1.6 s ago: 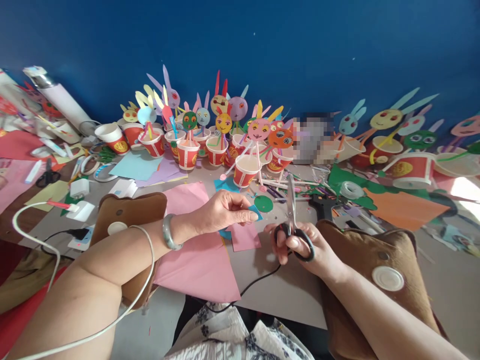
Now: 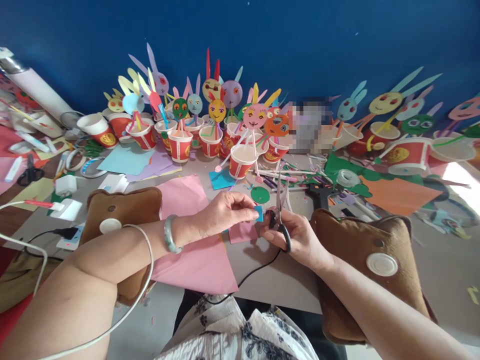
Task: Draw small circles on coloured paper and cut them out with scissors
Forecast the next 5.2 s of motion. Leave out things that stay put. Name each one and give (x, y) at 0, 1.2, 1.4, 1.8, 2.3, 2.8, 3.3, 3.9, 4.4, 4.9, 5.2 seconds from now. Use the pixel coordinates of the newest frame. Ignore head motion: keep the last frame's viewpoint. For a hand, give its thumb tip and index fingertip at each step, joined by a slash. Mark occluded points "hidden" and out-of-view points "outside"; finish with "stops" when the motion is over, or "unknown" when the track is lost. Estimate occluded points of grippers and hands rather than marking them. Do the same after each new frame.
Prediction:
black-handled scissors: (278, 214) (264, 221) (263, 221) (263, 220) (262, 219) (265, 221) (266, 224) (295, 212) (296, 221) (283, 241) (282, 227)
small blue paper piece: (259, 214) (252, 205) (252, 203) (251, 203) (250, 203) (251, 204) (249, 205) (259, 218) (263, 245) (260, 259) (258, 243)
left hand: (263, 215)/(255, 215) (252, 205)/(247, 206) (252, 204)/(247, 206) (252, 203)/(247, 206) (252, 203)/(245, 206) (251, 205)/(244, 205) (250, 206)/(243, 206) (267, 222)/(255, 220) (270, 247)/(259, 250) (268, 262)/(258, 260) (263, 247)/(257, 243)
right hand: (261, 231)/(266, 229) (260, 241)/(265, 243) (260, 243)/(264, 243) (259, 239)/(264, 243) (260, 238)/(263, 245) (262, 239)/(266, 248) (263, 240)/(270, 250) (269, 226)/(268, 220) (269, 239)/(266, 237) (263, 253)/(262, 253) (263, 242)/(267, 241)

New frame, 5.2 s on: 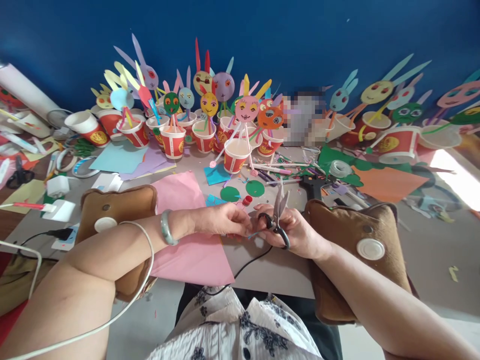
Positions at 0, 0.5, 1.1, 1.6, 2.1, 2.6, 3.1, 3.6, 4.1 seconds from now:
black-handled scissors: (276, 219) (266, 217) (273, 210) (272, 210) (262, 215) (259, 214) stops
small blue paper piece: (253, 235) (252, 225) (258, 221) (257, 220) (251, 197) stops
left hand: (258, 239)/(252, 236) (248, 228)/(247, 230) (255, 222)/(251, 224) (253, 224)/(251, 224) (253, 195)/(247, 199) stops
right hand: (257, 234)/(261, 233) (259, 229)/(263, 232) (254, 225)/(263, 227) (255, 226)/(263, 225) (257, 241)/(250, 224) (254, 238)/(253, 235) (255, 234)/(252, 235) (256, 232)/(253, 237) (256, 230)/(253, 236)

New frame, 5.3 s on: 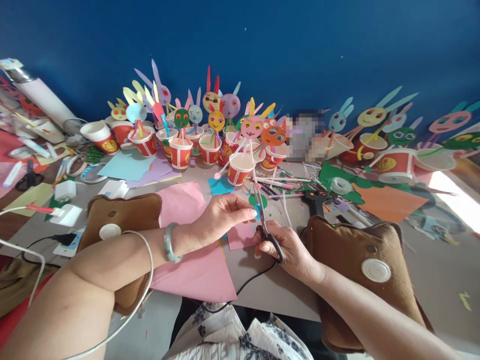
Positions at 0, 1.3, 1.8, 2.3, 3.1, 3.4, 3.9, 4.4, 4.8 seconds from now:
black-handled scissors: (264, 225) (284, 220) (288, 215) (286, 216) (287, 213) (273, 219) (285, 217) stops
small blue paper piece: (257, 211) (255, 213) (260, 230) (260, 231) (257, 214) (254, 212) (259, 230) (261, 232) (260, 227)
left hand: (258, 213)/(253, 215) (258, 212)/(252, 216) (269, 232)/(252, 233) (269, 224)/(253, 236) (257, 220)/(252, 225) (254, 217)/(249, 224) (256, 235)/(250, 238) (262, 237)/(255, 236) (259, 229)/(251, 232)
right hand: (261, 246)/(258, 252) (263, 229)/(268, 239) (263, 227)/(264, 229) (264, 227)/(266, 235) (266, 223)/(268, 231) (257, 232)/(260, 234) (262, 228)/(263, 230) (262, 229)/(267, 236) (261, 230)/(265, 237)

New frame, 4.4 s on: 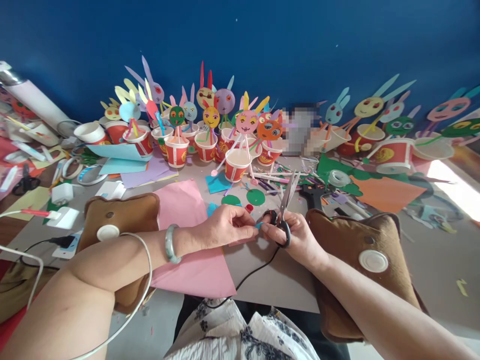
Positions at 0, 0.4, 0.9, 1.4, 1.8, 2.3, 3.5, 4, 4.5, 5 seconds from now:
black-handled scissors: (282, 213) (279, 214) (261, 224) (260, 223) (260, 222) (259, 222) (260, 222) (261, 222) (268, 222) (261, 224)
small blue paper piece: (259, 227) (257, 222) (253, 205) (253, 204) (254, 204) (253, 203) (253, 205) (253, 205) (250, 206) (250, 207)
left hand: (260, 232)/(252, 231) (256, 224)/(248, 228) (251, 209)/(248, 211) (251, 210)/(248, 213) (252, 209)/(248, 214) (253, 209)/(249, 213) (256, 209)/(251, 213) (256, 209)/(251, 213) (250, 209)/(245, 212) (249, 211)/(244, 213)
right hand: (259, 225)/(264, 231) (258, 225)/(263, 232) (256, 245)/(256, 243) (257, 243)/(253, 242) (256, 242)/(251, 243) (258, 242)/(252, 244) (259, 239)/(255, 246) (257, 238)/(255, 246) (263, 242)/(261, 240) (259, 246)/(258, 244)

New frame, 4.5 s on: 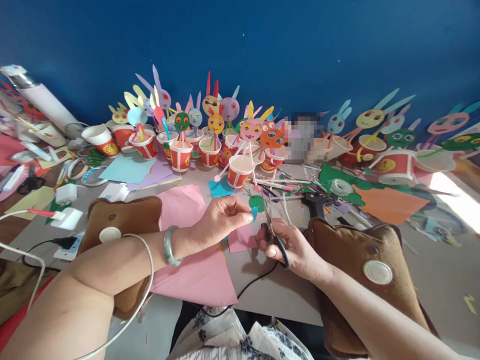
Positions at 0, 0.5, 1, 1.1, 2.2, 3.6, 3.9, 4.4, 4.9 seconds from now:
black-handled scissors: (271, 230) (264, 231) (265, 232) (265, 232) (298, 217) (276, 226) (276, 226) (280, 221) (283, 219)
small blue paper piece: (253, 213) (253, 214) (252, 215) (252, 215) (262, 225) (260, 240) (259, 239) (262, 229) (262, 227)
left hand: (254, 216)/(248, 219) (252, 218)/(247, 220) (252, 219)/(248, 221) (252, 219)/(248, 221) (272, 230)/(258, 231) (260, 245)/(255, 241) (255, 242)/(255, 244) (271, 231)/(257, 231) (262, 231)/(257, 231)
right hand: (266, 251)/(264, 248) (263, 254)/(260, 251) (262, 254)/(265, 255) (262, 255)/(264, 255) (270, 229)/(267, 229) (261, 245)/(265, 243) (257, 245)/(264, 243) (259, 236)/(266, 240) (262, 232)/(268, 240)

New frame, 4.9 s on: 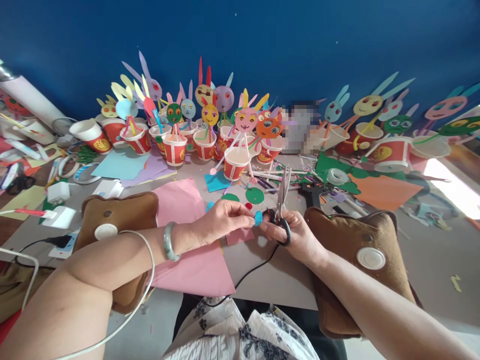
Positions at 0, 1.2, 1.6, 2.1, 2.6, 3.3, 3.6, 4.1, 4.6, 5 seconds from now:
black-handled scissors: (279, 209) (263, 224) (262, 224) (262, 225) (280, 210) (270, 215) (266, 219) (266, 214) (272, 210) (272, 210)
small blue paper piece: (258, 218) (248, 211) (248, 211) (247, 213) (247, 210) (254, 222) (252, 225) hidden hidden hidden
left hand: (258, 222)/(253, 222) (249, 211)/(244, 211) (248, 212)/(243, 211) (247, 214)/(244, 214) (249, 210)/(241, 215) (259, 228)/(251, 224) (253, 229)/(251, 231) (207, 190)/(205, 194) (204, 191)/(202, 193) (201, 189)/(204, 187)
right hand: (258, 223)/(265, 230) (259, 245)/(260, 244) (257, 247)/(260, 245) (256, 247)/(261, 246) (263, 223)/(265, 230) (252, 233)/(259, 233) (252, 236)/(261, 239) (257, 226)/(260, 232) (261, 221)/(263, 228) (260, 221)/(262, 226)

